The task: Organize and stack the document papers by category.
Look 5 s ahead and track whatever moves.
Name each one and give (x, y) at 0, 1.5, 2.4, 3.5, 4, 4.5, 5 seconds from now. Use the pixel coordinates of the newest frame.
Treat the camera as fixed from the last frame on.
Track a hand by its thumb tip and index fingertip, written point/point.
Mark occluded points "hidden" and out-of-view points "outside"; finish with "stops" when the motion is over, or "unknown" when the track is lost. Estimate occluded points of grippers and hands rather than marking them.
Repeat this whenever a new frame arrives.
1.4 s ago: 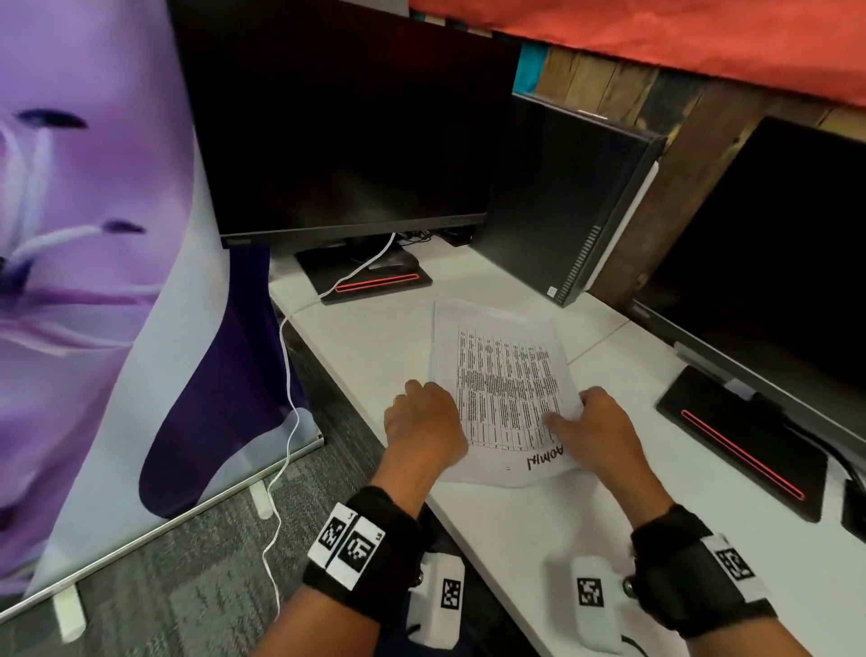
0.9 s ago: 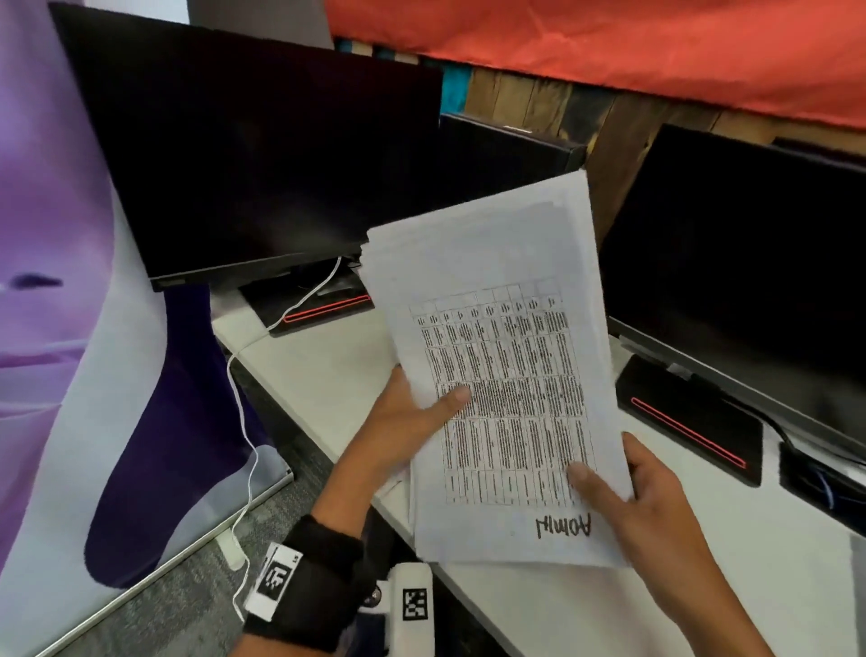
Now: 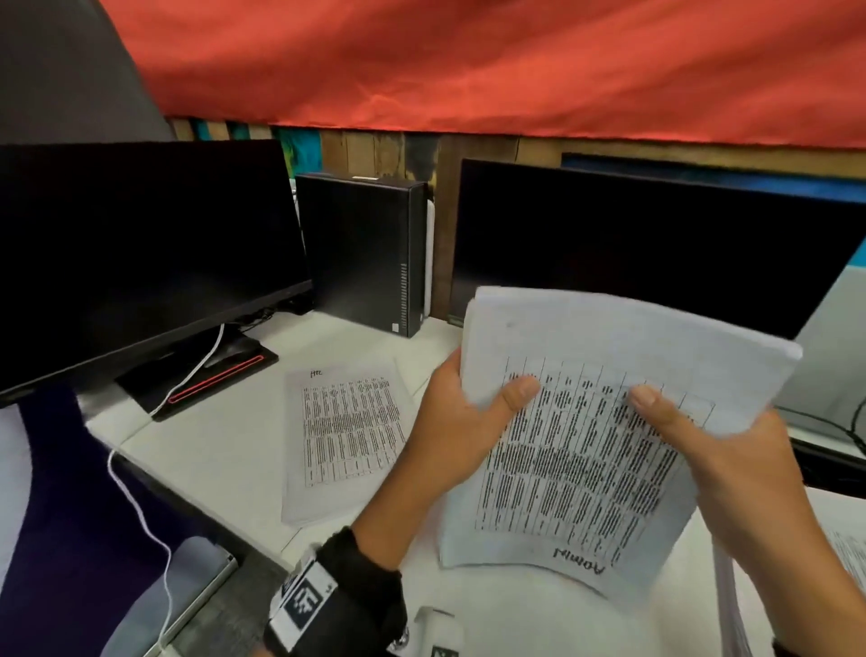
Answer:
paper stack marked ADMIN: (582, 447) (502, 477) outside outside (681, 507) stops
paper stack marked HR: (346, 433) (346, 433) (346, 433) (346, 433) (346, 433) (350, 431) (345, 404)
left hand: (535, 379)/(520, 349) (529, 401)/(462, 337) (738, 434)/(738, 431) (813, 604)/(728, 526) (549, 456)/(544, 442) (289, 463)/(267, 457) (315, 447)/(261, 437)
right hand: (643, 393)/(650, 376) (607, 469)/(612, 451) outside outside (716, 523)/(710, 485) (389, 416)/(424, 413) (367, 417)/(376, 412)

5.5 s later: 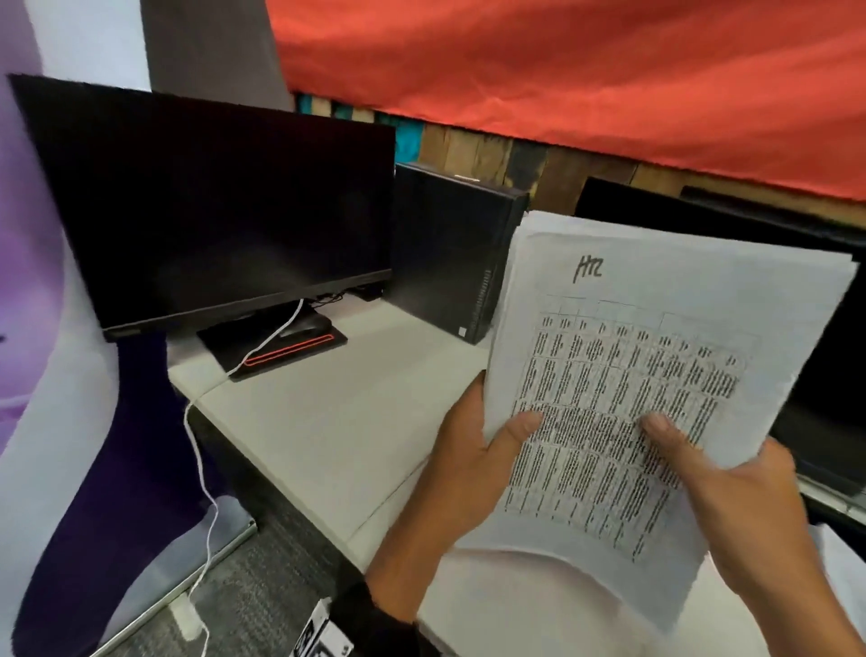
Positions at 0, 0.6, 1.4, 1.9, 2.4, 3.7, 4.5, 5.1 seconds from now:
paper stack marked HR: (622, 420) (679, 492) (658, 505) (629, 479) (637, 485) (648, 491) (655, 500) (676, 480)
left hand: (528, 412)/(525, 370) (623, 395)/(599, 347) (571, 399)/(584, 386) (591, 418)/(567, 380) (595, 418)/(571, 377) (590, 427)/(592, 420) (611, 328)/(605, 390) (662, 393)/(634, 351)
right hand: (654, 418)/(657, 395) (777, 461)/(791, 456) (712, 504)/(722, 471) (696, 492)/(696, 461) (705, 500)/(707, 463) (694, 531)/(701, 502) (686, 531)/(694, 497) (724, 513)/(735, 499)

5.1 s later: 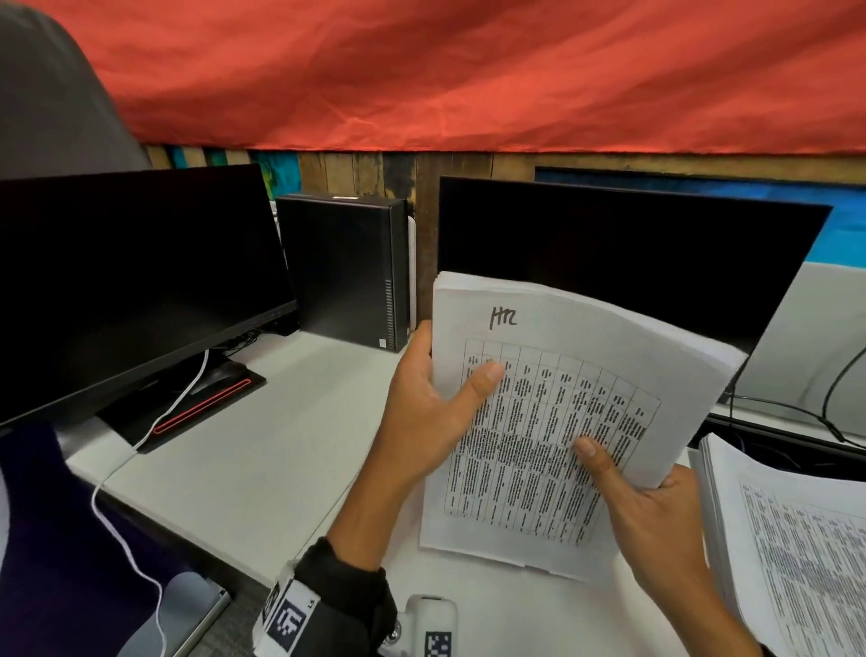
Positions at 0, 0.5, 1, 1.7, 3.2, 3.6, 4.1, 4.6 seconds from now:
paper stack marked HR: (544, 433) (576, 438) (582, 447) outside outside outside outside outside
left hand: (499, 361)/(475, 330) (532, 394)/(479, 326) (521, 342)/(529, 305) (762, 500)/(762, 486) (827, 561)/(774, 517) (843, 560)/(808, 498) outside/(823, 427) outside/(862, 367)
right hand: (584, 451)/(588, 436) (620, 466)/(617, 450) (613, 466)/(614, 447) outside outside outside outside outside

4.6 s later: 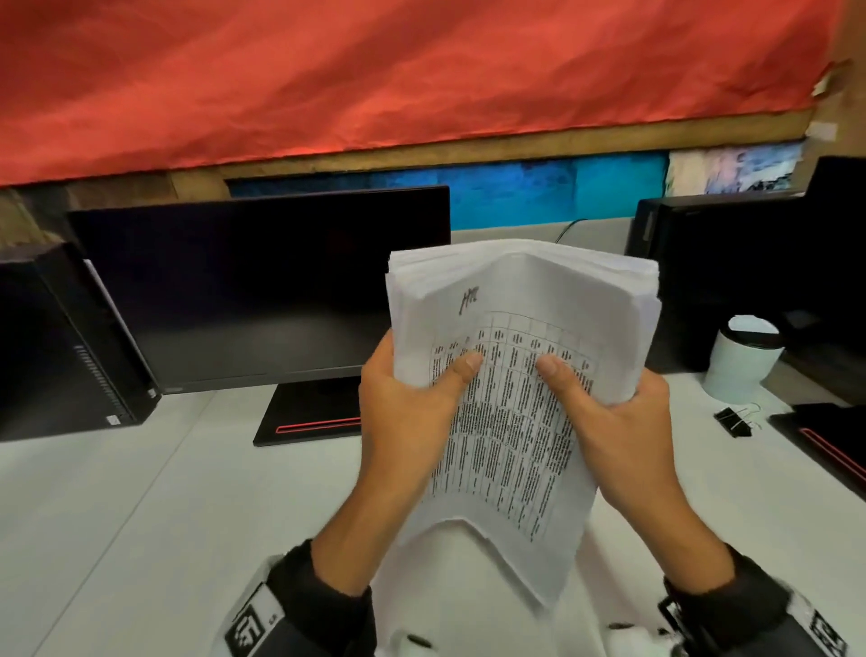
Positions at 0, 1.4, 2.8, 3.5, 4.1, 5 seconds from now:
paper stack marked HR: (503, 420) (484, 463) (493, 464) (509, 464) (511, 475) (515, 487)
left hand: (483, 361)/(450, 327) (452, 417)/(449, 376) (423, 354)/(412, 330) (441, 369)/(408, 280) unknown
right hand: (553, 368)/(555, 349) (470, 438)/(471, 305) (558, 387)/(567, 351) (591, 378)/(609, 313) unknown

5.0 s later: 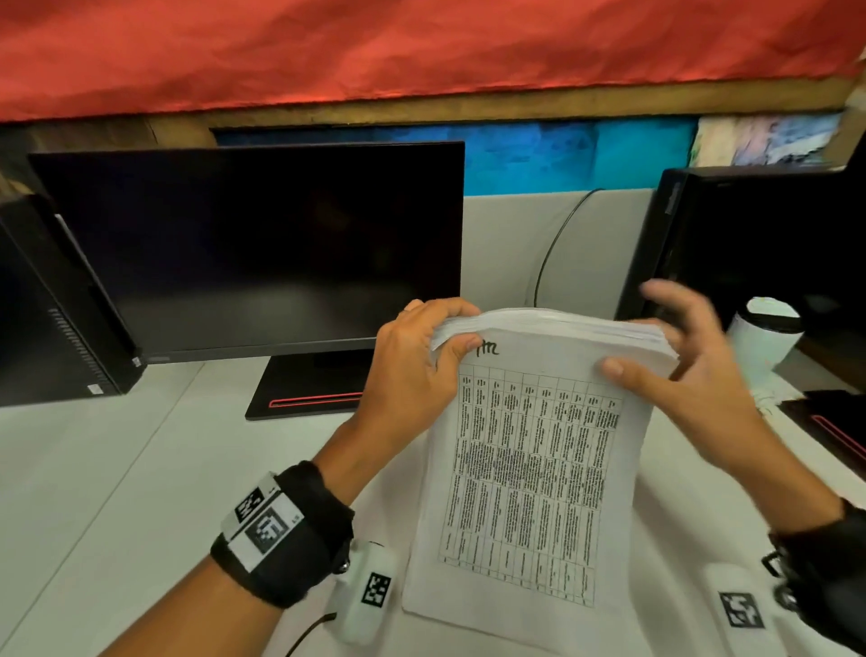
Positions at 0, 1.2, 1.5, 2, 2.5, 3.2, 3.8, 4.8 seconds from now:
paper stack marked HR: (530, 474) (561, 450) (567, 453) (568, 460) (572, 446) (565, 466) (567, 464) (601, 429)
left hand: (473, 337)/(474, 312) (509, 392)/(491, 360) (529, 433)/(508, 400) (529, 419)/(487, 374) (530, 409)/(511, 375) (525, 442)/(508, 402) (520, 438)/(494, 388) (557, 384)/(534, 355)
right hand: (609, 369)/(633, 304) (622, 391)/(630, 374) (616, 422)/(627, 403) (623, 446)/(634, 413) (619, 447)/(628, 414) (629, 429)/(677, 334) (598, 409)/(589, 334) (667, 314)/(673, 288)

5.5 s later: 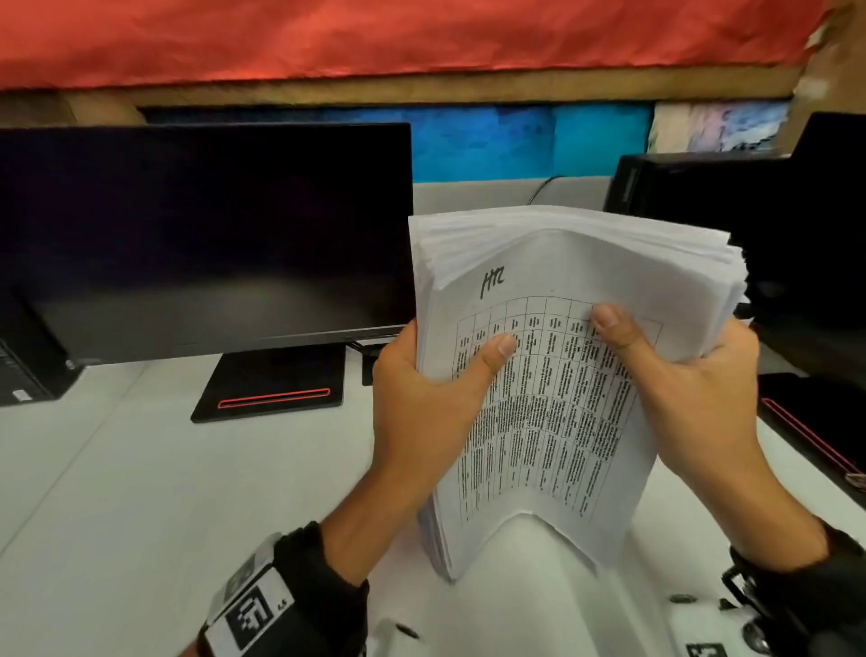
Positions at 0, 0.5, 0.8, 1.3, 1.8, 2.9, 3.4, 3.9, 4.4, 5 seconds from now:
paper stack marked HR: (548, 400) (533, 420) (530, 424) (534, 429) (526, 508) (523, 508) (520, 512) (529, 510) (525, 507) (515, 487)
left hand: (507, 354)/(482, 324) (490, 404)/(463, 367) (460, 303)/(454, 280) (466, 287)/(457, 268) (467, 391)/(460, 389) (456, 403)/(462, 386) (455, 392)/(463, 383) (457, 386)/(465, 386) (468, 403)/(467, 394) (476, 377)/(470, 355)
right hand: (610, 320)/(622, 294) (584, 396)/(590, 375) (583, 405)/(588, 375) (617, 311)/(607, 295) (535, 392)/(531, 399) (527, 393)/(529, 384) (459, 454)/(444, 404) (493, 420)/(499, 395) (494, 421)/(502, 393) (549, 390)/(548, 383)

